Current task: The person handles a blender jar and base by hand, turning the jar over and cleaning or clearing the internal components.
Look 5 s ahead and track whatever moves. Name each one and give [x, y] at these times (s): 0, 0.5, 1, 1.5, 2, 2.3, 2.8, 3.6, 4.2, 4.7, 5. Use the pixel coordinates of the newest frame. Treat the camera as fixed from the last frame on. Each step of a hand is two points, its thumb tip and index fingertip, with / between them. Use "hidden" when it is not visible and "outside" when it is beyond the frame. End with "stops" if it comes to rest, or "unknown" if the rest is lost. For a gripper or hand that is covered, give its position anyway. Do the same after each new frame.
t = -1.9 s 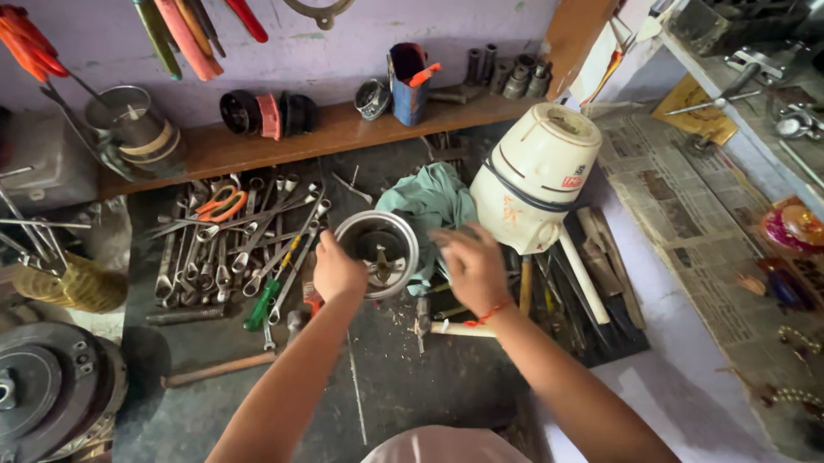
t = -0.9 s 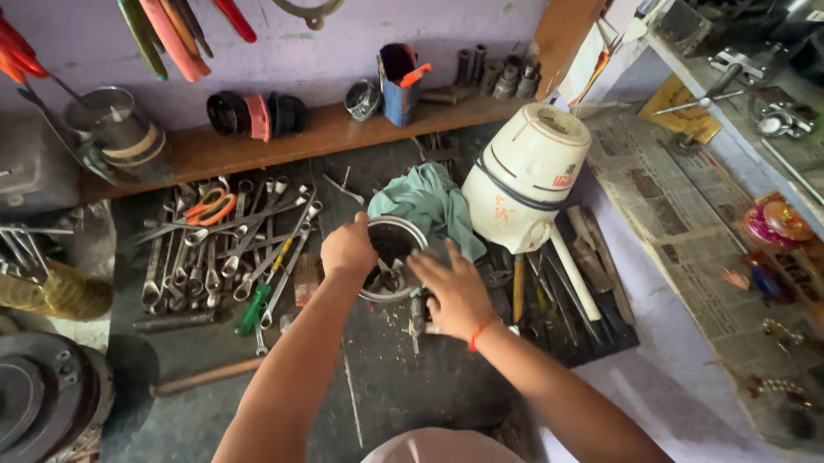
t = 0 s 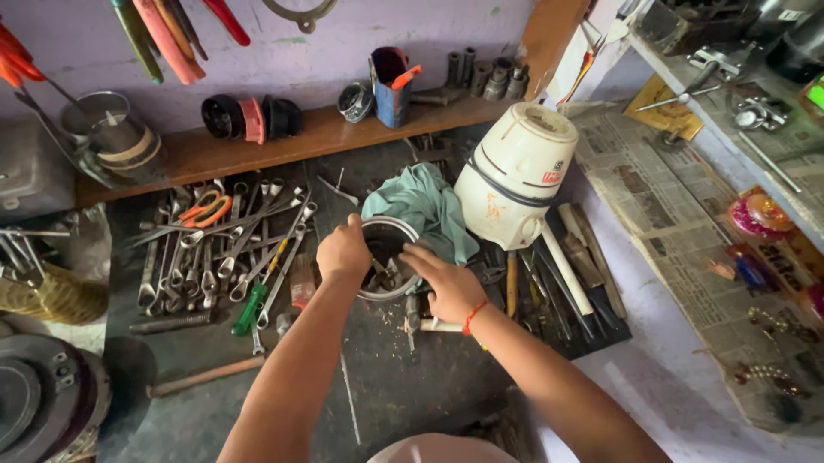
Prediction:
small dark abrasive pad: [421, 248] [420, 246] [421, 245] [421, 244] [412, 265] [421, 243] [423, 242] [431, 251] [414, 272] [433, 266] [442, 263]
right hand: [432, 295]/[403, 255] [436, 293]/[404, 257] [433, 301]/[406, 260] [434, 295]/[405, 251] [423, 314]/[395, 266] [429, 289]/[402, 247] [437, 291]/[407, 245] [439, 283]/[413, 251] [420, 276]/[413, 278] [397, 292]/[390, 295] [435, 261]/[435, 263]

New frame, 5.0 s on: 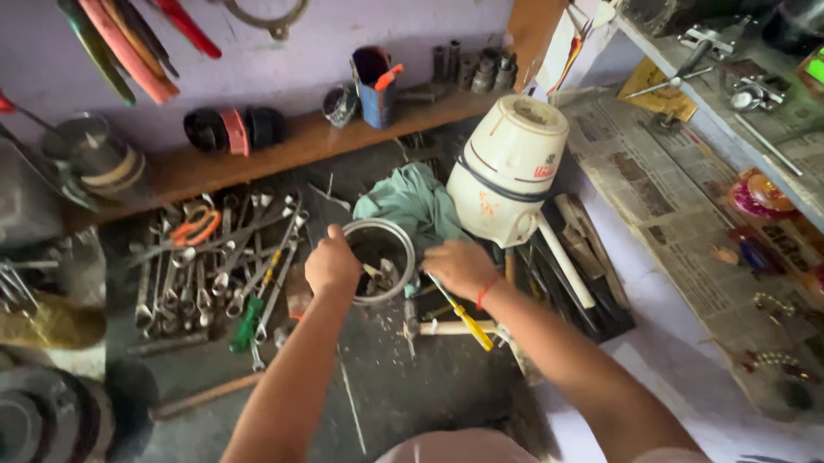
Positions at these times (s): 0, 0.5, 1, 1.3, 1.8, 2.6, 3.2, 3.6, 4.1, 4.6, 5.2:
steel blender jar: [377, 261] [378, 265] [367, 278] [364, 281] [370, 266] [369, 269] [371, 270] [369, 268] [370, 268] [371, 268] [371, 277]
small dark abrasive pad: [434, 272] [448, 266] [444, 267] [437, 269] [444, 260] [411, 254] [402, 254] [383, 233] [410, 267] [389, 237] [398, 255]
left hand: [343, 255]/[335, 243] [346, 255]/[339, 246] [345, 265]/[315, 244] [353, 251]/[349, 241] [344, 256]/[335, 249] [338, 261]/[331, 250] [342, 263]/[334, 252] [337, 264]/[330, 252] [341, 263]/[331, 252] [343, 260]/[333, 251] [351, 259]/[344, 246]
right hand: [427, 271]/[427, 272] [447, 275]/[443, 256] [450, 259]/[451, 231] [442, 286]/[441, 266] [448, 266]/[447, 248] [411, 260]/[408, 235] [410, 267]/[395, 247] [385, 246]/[384, 215] [401, 264]/[398, 247] [382, 238]/[390, 226] [400, 254]/[408, 253]

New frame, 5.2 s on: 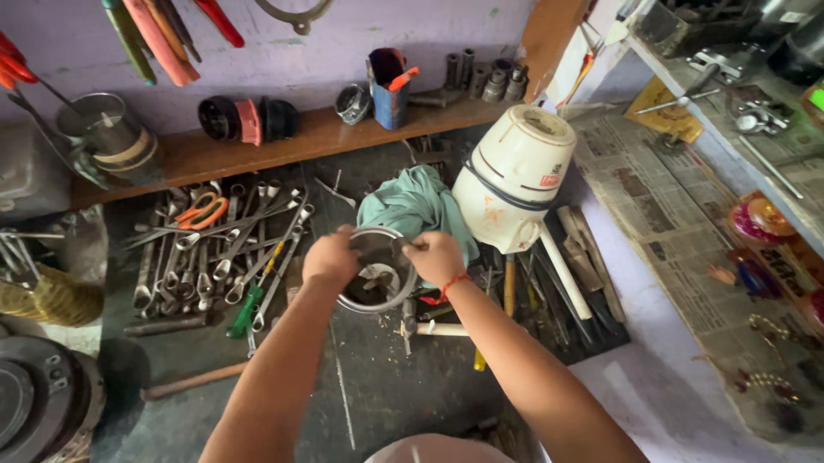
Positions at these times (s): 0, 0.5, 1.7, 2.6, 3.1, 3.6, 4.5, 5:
small dark abrasive pad: [404, 248] [398, 235] [392, 228] [407, 239] [414, 253] [403, 232] [421, 257] [415, 247]
right hand: [406, 247]/[414, 247] [394, 238]/[403, 238] [395, 228]/[399, 221] [408, 239]/[413, 228] [416, 256]/[420, 249] [400, 236]/[402, 231] [418, 260]/[419, 263] [410, 250]/[411, 249]

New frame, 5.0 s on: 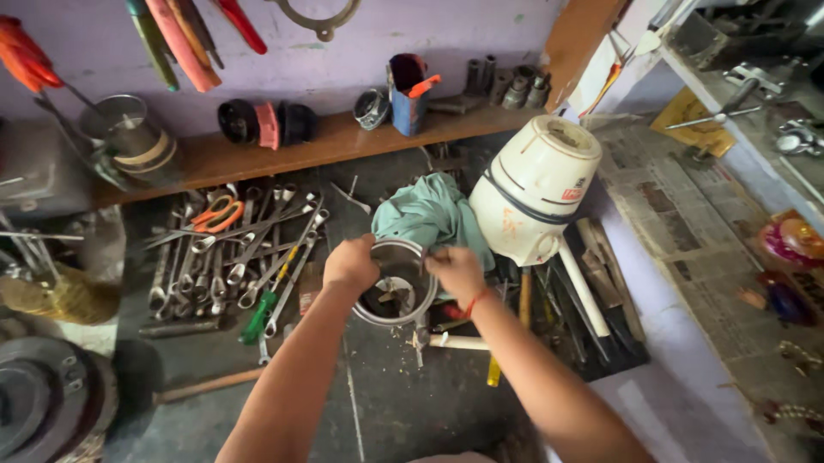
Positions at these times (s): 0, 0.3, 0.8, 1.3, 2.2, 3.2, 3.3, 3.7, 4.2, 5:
small dark abrasive pad: [430, 260] [428, 307] [450, 263] [432, 277] [414, 295] hidden hidden hidden hidden hidden
left hand: [372, 264]/[369, 251] [373, 258]/[371, 244] [374, 261]/[366, 248] [376, 260]/[370, 249] [379, 262]/[370, 251] [378, 259]/[377, 245] [380, 262]/[381, 243] [388, 258]/[379, 242] stops
right hand: [425, 262]/[426, 261] [419, 317]/[418, 316] [443, 267]/[447, 256] [426, 313]/[419, 293] [440, 327]/[421, 295] [405, 322]/[406, 313] [412, 326]/[408, 314] [399, 326]/[391, 298] [390, 334]/[392, 311] [389, 323]/[391, 310]

